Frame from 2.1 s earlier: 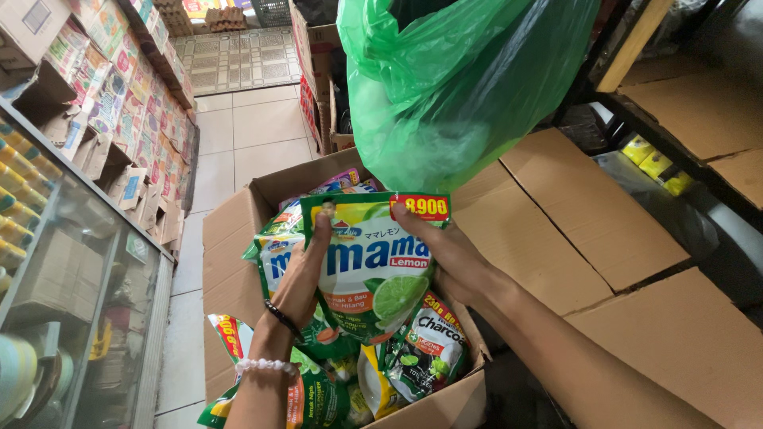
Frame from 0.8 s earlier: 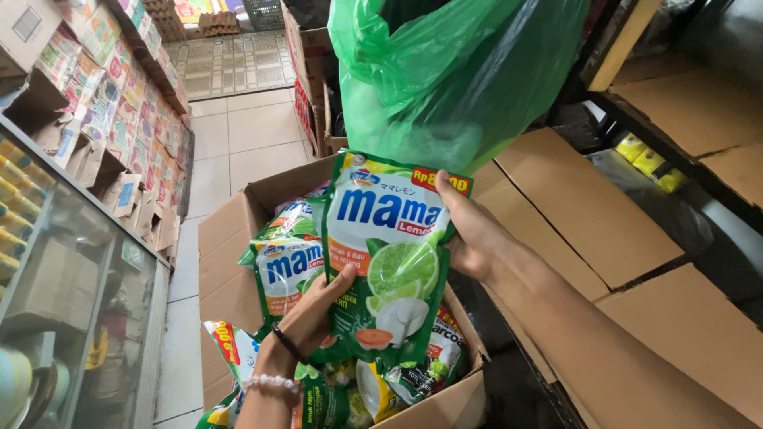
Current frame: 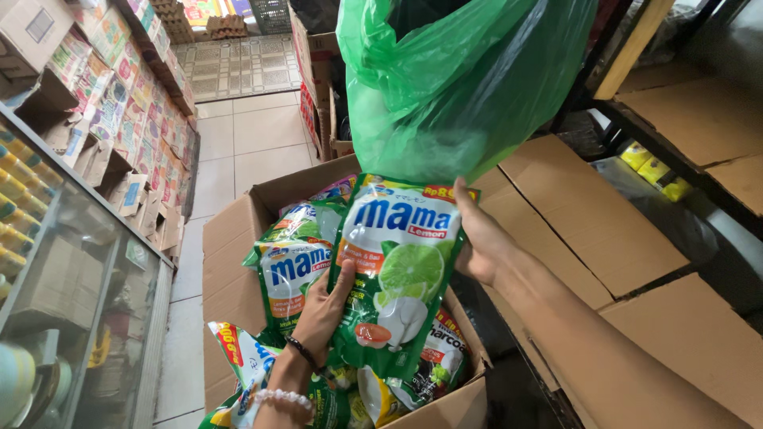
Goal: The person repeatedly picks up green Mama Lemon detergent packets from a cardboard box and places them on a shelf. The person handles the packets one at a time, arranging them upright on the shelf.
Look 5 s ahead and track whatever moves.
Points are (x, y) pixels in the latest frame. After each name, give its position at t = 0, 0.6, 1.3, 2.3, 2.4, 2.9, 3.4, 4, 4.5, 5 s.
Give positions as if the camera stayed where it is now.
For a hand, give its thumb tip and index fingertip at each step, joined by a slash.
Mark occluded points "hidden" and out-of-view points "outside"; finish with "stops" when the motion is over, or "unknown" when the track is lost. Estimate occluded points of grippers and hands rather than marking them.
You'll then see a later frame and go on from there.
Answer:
green Mama Lemon pouch: (396, 274) (386, 257) (395, 260) (468, 260) (480, 259) (563, 268) (635, 288) (692, 317) outside outside
left hand: (350, 263)/(367, 264) (340, 260)/(363, 264) (332, 263)/(370, 262) (405, 251)/(434, 253) (421, 249)/(448, 258) (501, 245)/(521, 250) (566, 254)/(582, 262) (624, 273)/(631, 281) (700, 301)/(696, 309) outside
right hand: (459, 179)/(412, 196) (405, 267)/(401, 233) (408, 293)/(403, 249) (494, 286)/(487, 250) (507, 285)/(501, 251) (595, 290)/(586, 264) (677, 316)/(667, 284) (749, 347)/(735, 320) outside outside

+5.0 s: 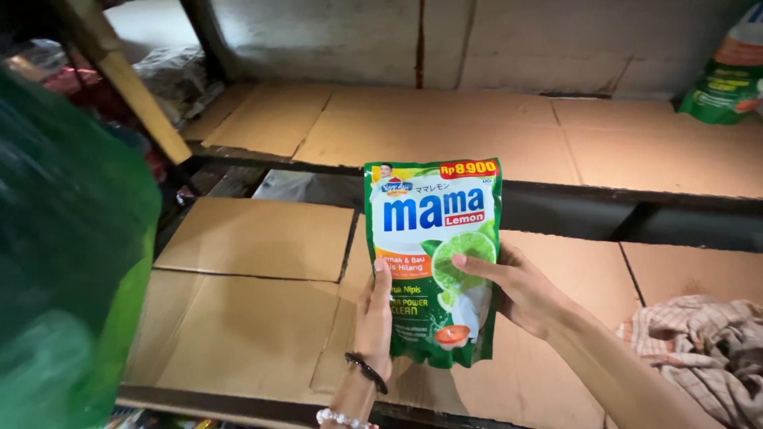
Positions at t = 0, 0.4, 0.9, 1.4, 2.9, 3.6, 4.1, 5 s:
green Mama Lemon pouch: (434, 260) (481, 248) (529, 239) (572, 233) (674, 215) (751, 183) outside outside
left hand: (379, 260)/(402, 254) (427, 242)/(445, 240) (476, 225)/(492, 232) (519, 216)/(535, 228) (629, 195)/(643, 213) (705, 164)/(711, 179) (729, 148)/(734, 162) outside/(755, 132)
right hand: (460, 260)/(453, 243) (508, 247)/(500, 235) (559, 239)/(546, 228) (605, 232)/(595, 216) (716, 209)/(709, 199) outside outside outside

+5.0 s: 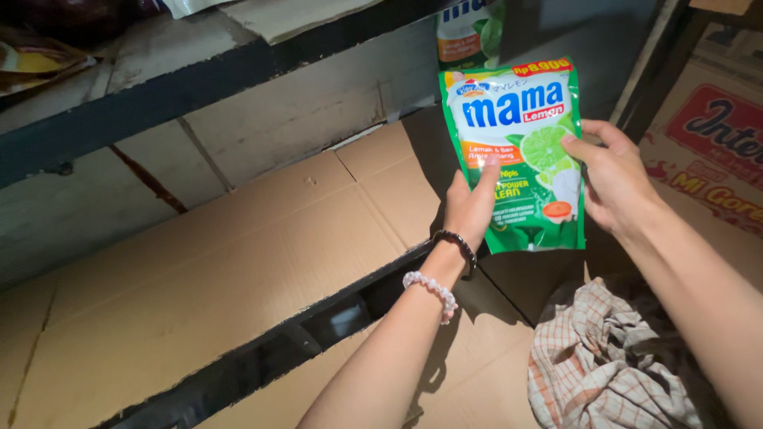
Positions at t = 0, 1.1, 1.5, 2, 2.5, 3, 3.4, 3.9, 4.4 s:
green Mama Lemon pouch: (520, 155) (513, 98) (504, 96) (505, 96) (507, 88) (505, 77) (516, 57) stops
left hand: (494, 157)/(491, 162) (505, 118)/(492, 106) (504, 121)/(489, 106) (507, 124)/(487, 111) (510, 113)/(487, 103) (506, 107)/(471, 87) (503, 102)/(485, 83) stops
right hand: (567, 138)/(565, 127) (552, 74)/(553, 64) (546, 71)/(557, 61) (547, 80)/(551, 76) (510, 134)/(542, 101) (509, 124)/(536, 84) (508, 116)/(540, 76) stops

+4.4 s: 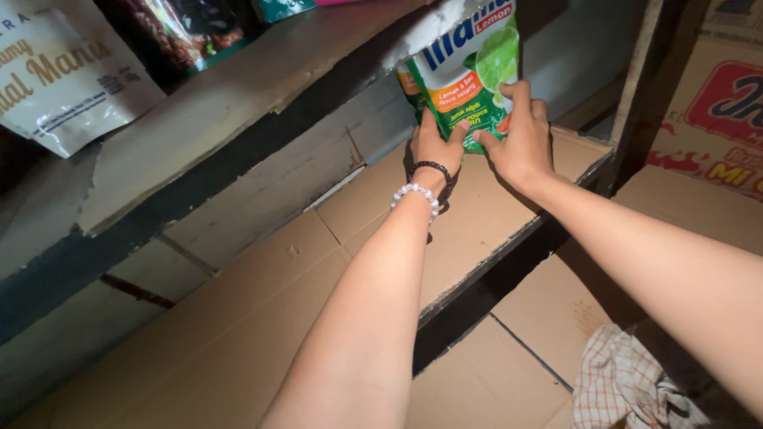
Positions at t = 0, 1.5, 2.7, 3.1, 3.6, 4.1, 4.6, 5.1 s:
green Mama Lemon pouch: (470, 74) (466, 70) (451, 120) stops
left hand: (467, 124)/(443, 101) (478, 136)/(429, 122) (432, 265)/(406, 243) (386, 343)/(380, 310) (391, 344)/(385, 312) (408, 368)/(401, 329) outside/(370, 415) outside
right hand: (479, 137)/(506, 87) (477, 140)/(526, 84) (431, 274)/(455, 222) (390, 347)/(408, 285) (392, 356)/(412, 295) (411, 364)/(419, 289) outside/(378, 387) outside

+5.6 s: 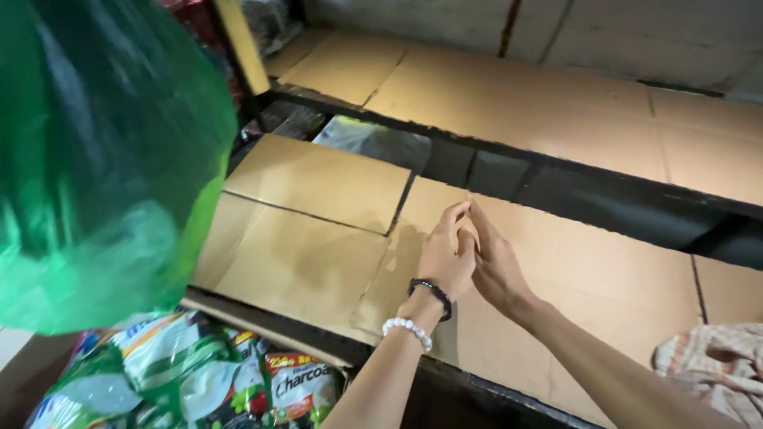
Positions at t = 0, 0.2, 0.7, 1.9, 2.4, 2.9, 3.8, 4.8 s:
left hand: (465, 228)/(465, 201) (428, 242)/(427, 219) (337, 287)/(327, 265) outside outside outside outside outside
right hand: (463, 234)/(469, 197) (424, 247)/(423, 212) (337, 294)/(333, 258) outside outside outside outside outside

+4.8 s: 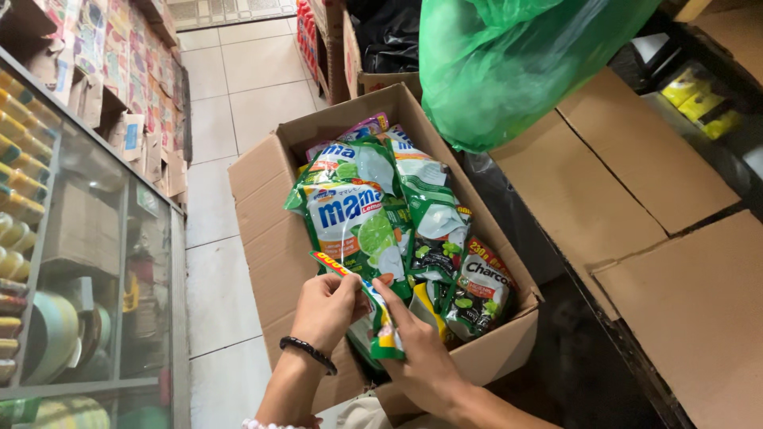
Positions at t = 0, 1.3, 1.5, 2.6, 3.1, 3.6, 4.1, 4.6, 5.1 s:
green Mama Lemon pouch: (372, 312) (435, 267) (441, 249) (434, 293) (431, 293) (438, 301) (455, 321) (521, 343) (693, 413)
left hand: (355, 274)/(361, 294) (384, 262)/(372, 234) (398, 257)/(399, 219) (351, 237)/(426, 231) (361, 235)/(430, 234) (371, 237)/(432, 243) (379, 250)/(436, 249) (428, 247)/(499, 270) (612, 292)/(640, 293)
right hand: (380, 345)/(376, 276) (492, 191)/(440, 212) (498, 177)/(442, 194) (489, 240)/(494, 203) (507, 271)/(475, 261) (502, 297)/(464, 282) (511, 322)/(493, 287) (582, 355)/(559, 310) outside/(722, 375)

